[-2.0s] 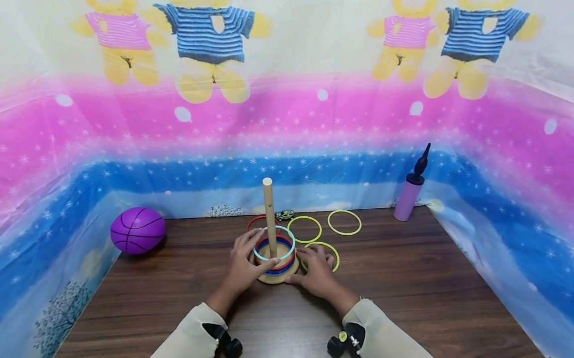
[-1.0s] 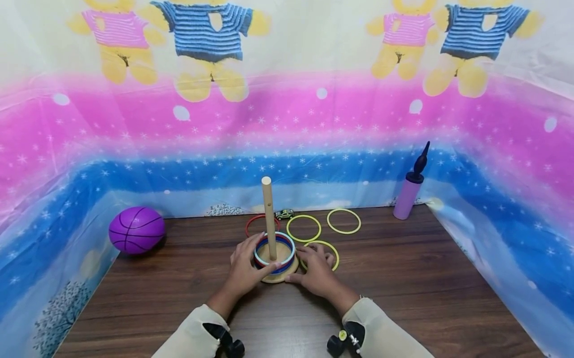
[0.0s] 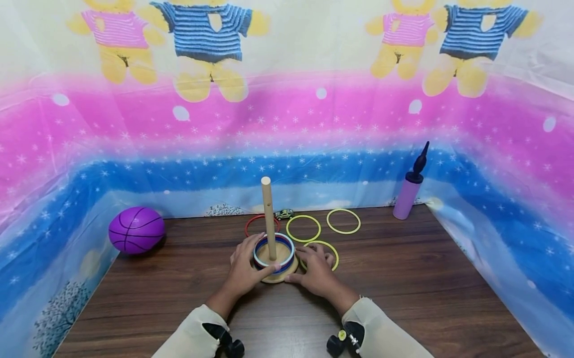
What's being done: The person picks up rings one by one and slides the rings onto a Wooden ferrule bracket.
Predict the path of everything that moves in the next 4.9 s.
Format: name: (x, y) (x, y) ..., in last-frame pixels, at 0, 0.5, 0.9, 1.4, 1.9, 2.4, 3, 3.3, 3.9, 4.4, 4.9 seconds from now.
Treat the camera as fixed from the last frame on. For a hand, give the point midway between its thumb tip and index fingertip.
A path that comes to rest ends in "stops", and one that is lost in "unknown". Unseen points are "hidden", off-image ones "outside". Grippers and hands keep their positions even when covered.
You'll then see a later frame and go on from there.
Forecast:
left hand: (268, 245) (255, 235) (241, 229) (236, 225) (239, 224) (244, 223) (250, 225) (251, 227) (251, 228) stops

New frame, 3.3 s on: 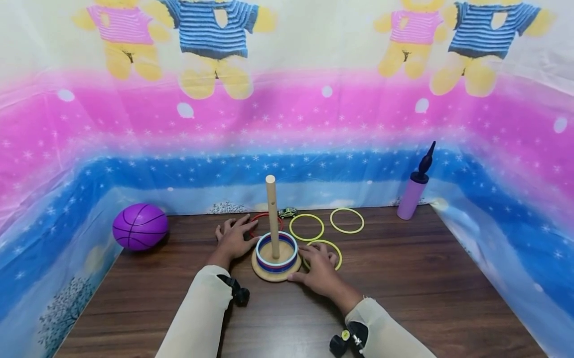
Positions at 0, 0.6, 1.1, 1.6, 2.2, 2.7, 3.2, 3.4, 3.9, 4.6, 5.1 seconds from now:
red plastic ring: (265, 226) (264, 226) (263, 225) (258, 225) (255, 226) (247, 221) (247, 215) (244, 211) (242, 198) (237, 178) (252, 178)
left hand: (254, 225) (254, 226) (253, 226) (249, 226) (249, 225) (241, 218) (241, 216) (239, 212) (236, 200) (231, 185) (241, 186)

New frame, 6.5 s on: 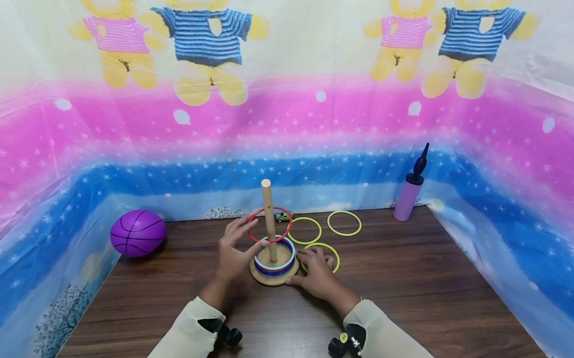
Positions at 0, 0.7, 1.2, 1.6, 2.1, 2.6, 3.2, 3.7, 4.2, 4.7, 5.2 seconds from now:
red plastic ring: (270, 225) (275, 244) (274, 248) stops
left hand: (258, 229) (264, 244) (263, 246) (264, 248) (263, 249) (263, 250) (263, 250) (261, 250) (254, 252) (256, 255) (257, 258)
right hand: (284, 260) (284, 260) (282, 255) (280, 256) (279, 257) (280, 257) (280, 257) (284, 255) (296, 253) (307, 254) (312, 255)

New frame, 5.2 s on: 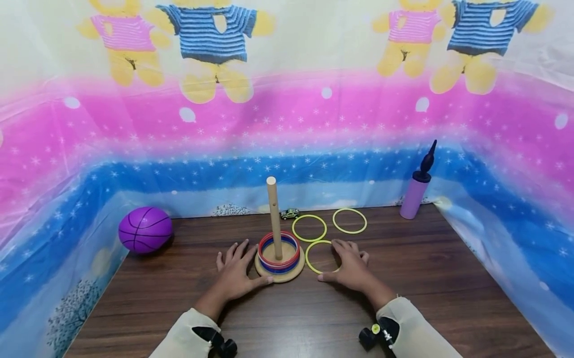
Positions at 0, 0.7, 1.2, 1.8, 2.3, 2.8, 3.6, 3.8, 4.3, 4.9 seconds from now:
yellow plastic ring: (325, 257) (325, 257) (325, 258) (325, 252) (326, 235) (320, 221) (317, 188) (311, 180) (292, 168) (274, 187)
right hand: (317, 253) (321, 254) (321, 254) (323, 248) (323, 234) (318, 220) (314, 189) (310, 182) (292, 172) (276, 187)

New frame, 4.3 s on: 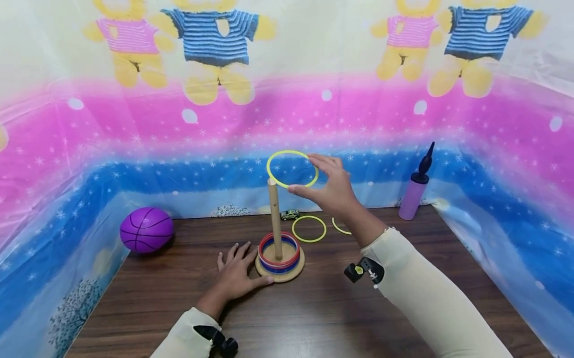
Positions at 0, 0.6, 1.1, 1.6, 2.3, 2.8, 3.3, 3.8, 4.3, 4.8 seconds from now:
yellow plastic ring: (292, 169) (275, 187) (278, 212) (279, 232) (279, 245) stops
right hand: (293, 172) (277, 187) (277, 210) (280, 229) (279, 240) (278, 242) (278, 243) (288, 237) (302, 227) (309, 222)

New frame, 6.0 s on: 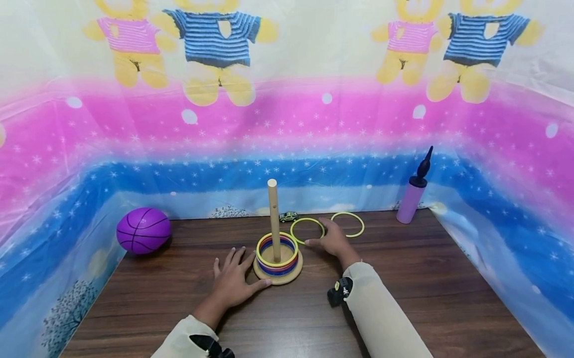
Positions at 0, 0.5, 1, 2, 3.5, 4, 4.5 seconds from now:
yellow plastic ring: (308, 231) (306, 231) (309, 231) (310, 232) (310, 205) (307, 191) (295, 184)
right hand: (307, 227) (304, 229) (306, 229) (311, 229) (310, 206) (308, 194) (296, 191)

